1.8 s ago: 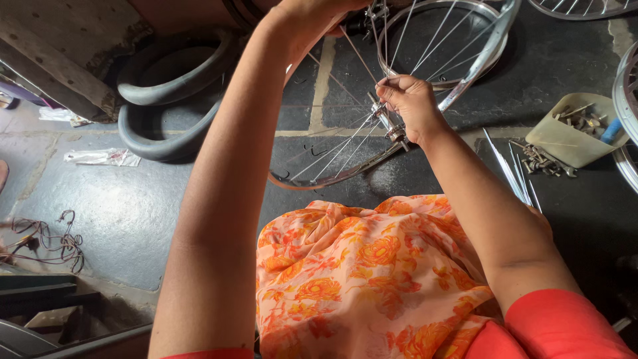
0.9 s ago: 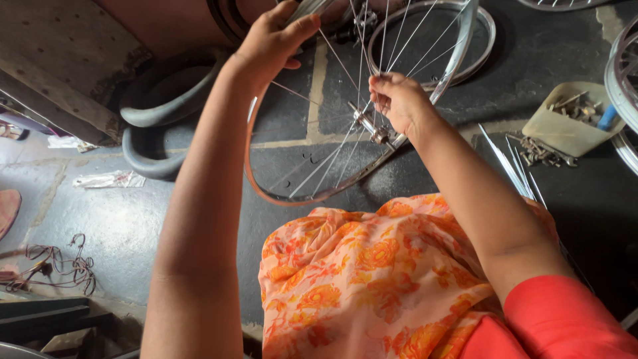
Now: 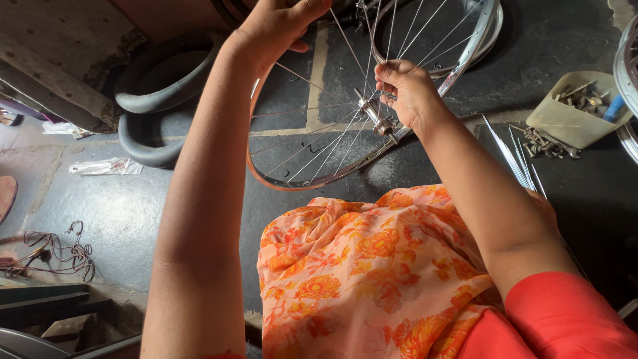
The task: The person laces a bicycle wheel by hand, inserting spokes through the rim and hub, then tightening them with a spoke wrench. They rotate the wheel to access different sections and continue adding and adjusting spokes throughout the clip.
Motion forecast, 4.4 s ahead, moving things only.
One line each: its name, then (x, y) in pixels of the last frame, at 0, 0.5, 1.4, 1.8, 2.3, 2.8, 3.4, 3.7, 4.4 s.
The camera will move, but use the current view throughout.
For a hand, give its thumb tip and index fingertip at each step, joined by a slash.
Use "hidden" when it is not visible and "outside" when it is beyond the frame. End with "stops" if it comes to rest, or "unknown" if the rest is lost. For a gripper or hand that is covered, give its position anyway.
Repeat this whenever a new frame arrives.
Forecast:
thin steel spoke: (371, 42) (361, 42) (356, 39) (343, 39) (323, 63) (322, 58) (340, 65) (341, 60) hidden
left hand: outside outside outside outside/(312, 12) outside/(304, 29) outside/(303, 29) outside/(316, 13) outside/(325, 18) (318, 70)/(322, 43)
right hand: (376, 66)/(380, 70) (360, 47)/(363, 55) (358, 51)/(361, 58) (362, 76)/(363, 78) (341, 84)/(343, 79) (341, 77)/(343, 73) (361, 101)/(355, 100) (373, 91)/(368, 88) (403, 108)/(400, 93)

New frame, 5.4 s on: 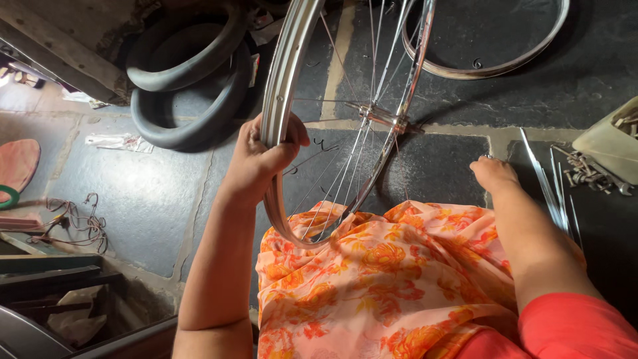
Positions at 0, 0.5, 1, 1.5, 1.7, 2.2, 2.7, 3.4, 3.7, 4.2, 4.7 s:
silver spoked bicycle wheel: (371, 114) (376, 114) (389, 138) (394, 143) (402, 142) (396, 145) (396, 144) (392, 142) stops
left hand: (291, 152)/(294, 144) (342, 154)/(347, 145) (407, 195)/(434, 182) (464, 199)/(465, 197) (456, 203)/(460, 200) (445, 205)/(451, 201) (454, 204)/(462, 198) (446, 201)/(453, 197) (447, 203)/(455, 197) (451, 198)/(460, 192) (447, 198)/(455, 196)
right hand: (470, 161)/(475, 164) (448, 177)/(445, 174) (440, 273)/(435, 265) (458, 294)/(452, 283) (467, 293)/(457, 278) (517, 256)/(522, 257) (477, 232)/(468, 228) (462, 227)/(461, 227) (461, 224)/(458, 221) stops

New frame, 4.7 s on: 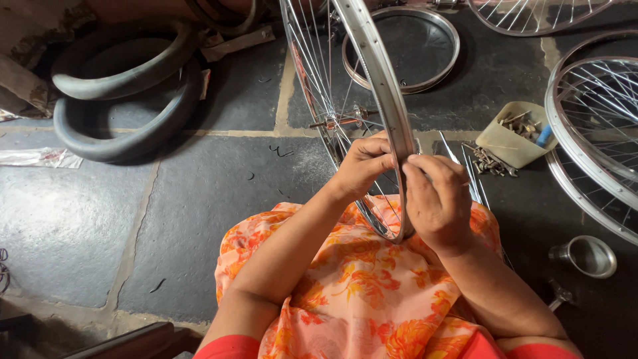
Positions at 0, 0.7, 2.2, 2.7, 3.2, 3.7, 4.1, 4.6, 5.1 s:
right hand: (411, 167)/(406, 161) (419, 204)/(442, 176) (414, 172)/(413, 165) (415, 164)/(421, 160) (426, 167)/(429, 163) (415, 165)/(418, 160) stops

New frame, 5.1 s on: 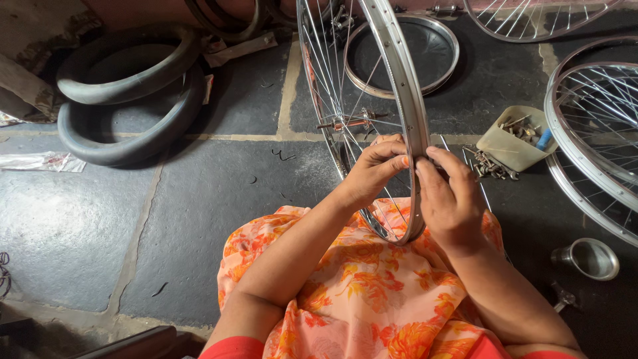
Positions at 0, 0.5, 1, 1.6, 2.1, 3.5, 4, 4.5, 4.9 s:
right hand: (420, 166)/(421, 157) (423, 166)/(420, 159) (419, 167)/(418, 162) (421, 171)/(426, 166) (412, 169)/(414, 163) (419, 164)/(418, 160) (418, 165)/(415, 162) (411, 171)/(410, 164) (418, 184)/(409, 163)

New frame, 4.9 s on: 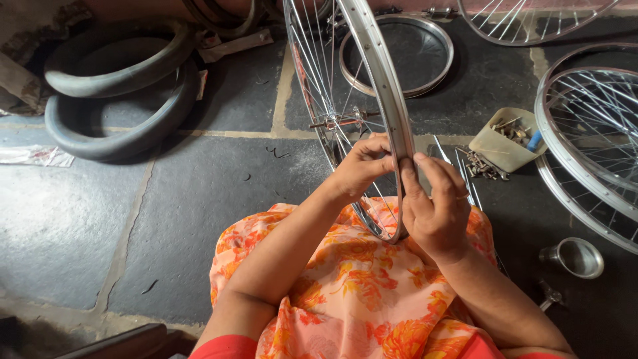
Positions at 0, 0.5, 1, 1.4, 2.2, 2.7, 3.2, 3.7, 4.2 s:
silver spoked bicycle wheel: (349, 120) (349, 120) (351, 121) (347, 121) (353, 119) (352, 121) (351, 120) (339, 113) (323, 113)
left hand: (397, 164)/(403, 159) (396, 161)/(407, 158) (393, 166)/(403, 151) (398, 161)/(411, 156) (391, 164)/(401, 155) (392, 163)/(402, 157) (393, 160)/(400, 159) (350, 137)/(361, 120) (299, 128)/(256, 74)
right hand: (413, 182)/(404, 161) (412, 175)/(406, 161) (408, 169)/(406, 165) (408, 174)/(406, 169) (436, 189)/(443, 172) (390, 227)/(412, 194) (387, 227)/(407, 194) (359, 220)/(365, 188) (307, 251)/(292, 231)

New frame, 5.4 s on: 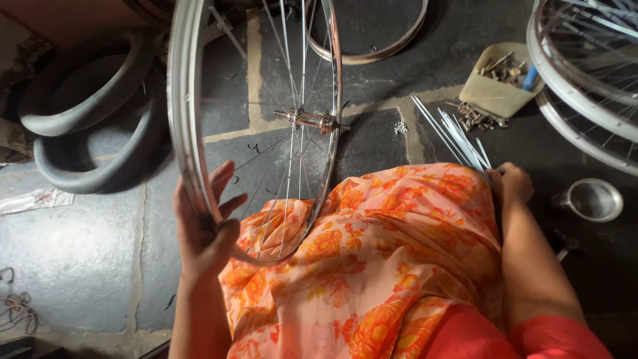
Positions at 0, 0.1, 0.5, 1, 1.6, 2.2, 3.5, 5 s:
silver spoked bicycle wheel: (297, 118) (297, 118) (293, 125) (292, 113) (280, 108) (288, 110) (308, 110) (306, 113)
thin steel spoke: hidden hidden (485, 134) (380, 29) (362, 99) (355, 101) (279, 101) (265, 85)
left hand: (230, 223)/(188, 168) (231, 220)/(193, 164) (230, 217)/(194, 163) (205, 174)/(168, 115) (170, 181)/(123, 125) (182, 184)/(138, 126) (265, 114)/(271, 114) (249, 43)/(237, 46)
right hand: (483, 165)/(496, 169) (486, 166)/(498, 170) (500, 150)/(507, 147) (461, 92)/(426, 87) (445, 86)/(413, 97) (431, 91)/(403, 102) (342, 113)/(337, 89) (332, 123)/(324, 104)

